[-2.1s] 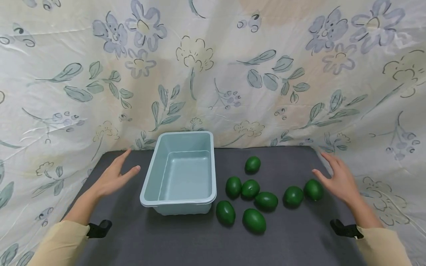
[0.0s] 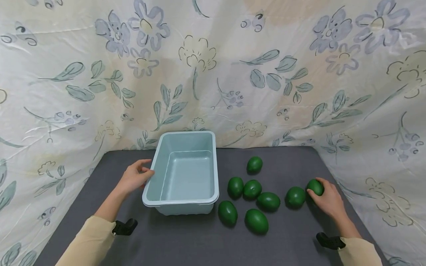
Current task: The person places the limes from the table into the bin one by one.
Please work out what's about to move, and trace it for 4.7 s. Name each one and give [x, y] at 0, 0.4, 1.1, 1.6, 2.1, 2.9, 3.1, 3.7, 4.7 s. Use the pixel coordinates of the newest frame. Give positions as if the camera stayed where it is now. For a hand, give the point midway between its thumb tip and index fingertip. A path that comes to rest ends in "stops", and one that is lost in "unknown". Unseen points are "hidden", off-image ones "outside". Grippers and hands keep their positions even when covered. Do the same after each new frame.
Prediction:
green lime: [315, 188] [315, 188] [315, 183] [308, 176] [294, 169] [273, 161] [268, 159] [246, 152] [215, 146]
right hand: [316, 185] [316, 185] [315, 179] [307, 172] [294, 166] [271, 157] [265, 156] [244, 150] [212, 143]

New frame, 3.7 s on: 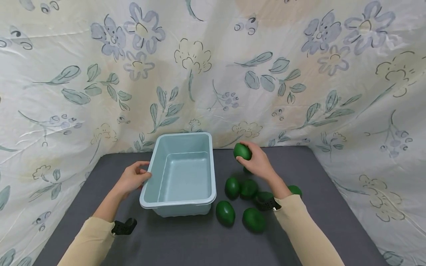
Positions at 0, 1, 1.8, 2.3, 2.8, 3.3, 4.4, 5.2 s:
green lime: [242, 152] [212, 146] [188, 149] [183, 152] [199, 197] stops
right hand: [240, 150] [208, 144] [184, 148] [179, 150] [181, 146] [193, 147] [245, 156] [288, 171]

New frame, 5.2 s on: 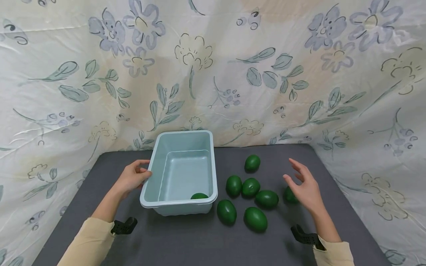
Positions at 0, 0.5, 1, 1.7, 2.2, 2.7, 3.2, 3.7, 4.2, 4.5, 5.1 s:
green lime: [291, 195] [291, 195] [291, 195] [294, 194] [295, 191] [292, 185] [283, 175] [273, 169] [264, 161] [258, 158] [245, 153]
right hand: [290, 169] [298, 181] [296, 187] [294, 189] [293, 186] [291, 180] [281, 170] [271, 164] [260, 157] [254, 153] [242, 148]

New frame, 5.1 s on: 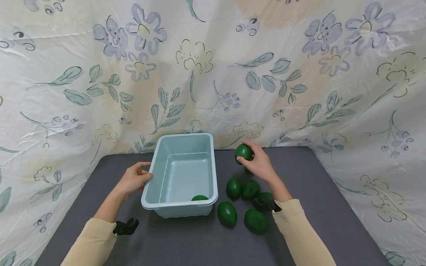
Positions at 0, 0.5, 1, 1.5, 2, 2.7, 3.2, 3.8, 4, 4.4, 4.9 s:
green lime: [244, 154] [232, 152] [219, 147] [209, 145] [198, 148] [186, 151] [174, 167] stops
right hand: [242, 150] [229, 148] [216, 143] [205, 142] [194, 145] [182, 148] [182, 146] [189, 144] [193, 145] [209, 151] [230, 159]

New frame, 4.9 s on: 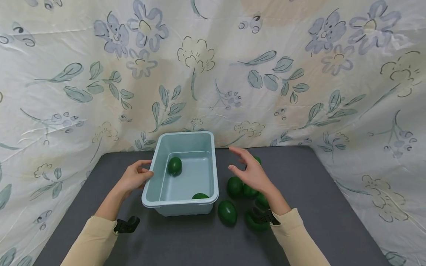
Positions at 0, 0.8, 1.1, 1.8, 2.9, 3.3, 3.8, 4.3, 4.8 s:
green lime: [263, 202] [263, 202] [263, 202] [268, 198] [270, 196] [271, 189] [268, 180] [261, 172] [250, 168]
right hand: [231, 158] [255, 176] [260, 183] [264, 193] [267, 194] [266, 187] [263, 177] [256, 169] [245, 165]

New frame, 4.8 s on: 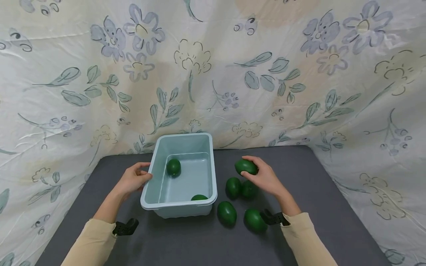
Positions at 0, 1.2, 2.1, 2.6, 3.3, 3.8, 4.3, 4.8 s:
green lime: [246, 168] [214, 152] [189, 151] [180, 153] [187, 179] stops
right hand: [243, 165] [212, 150] [189, 149] [180, 152] [176, 151] [182, 150] [196, 149] [214, 154]

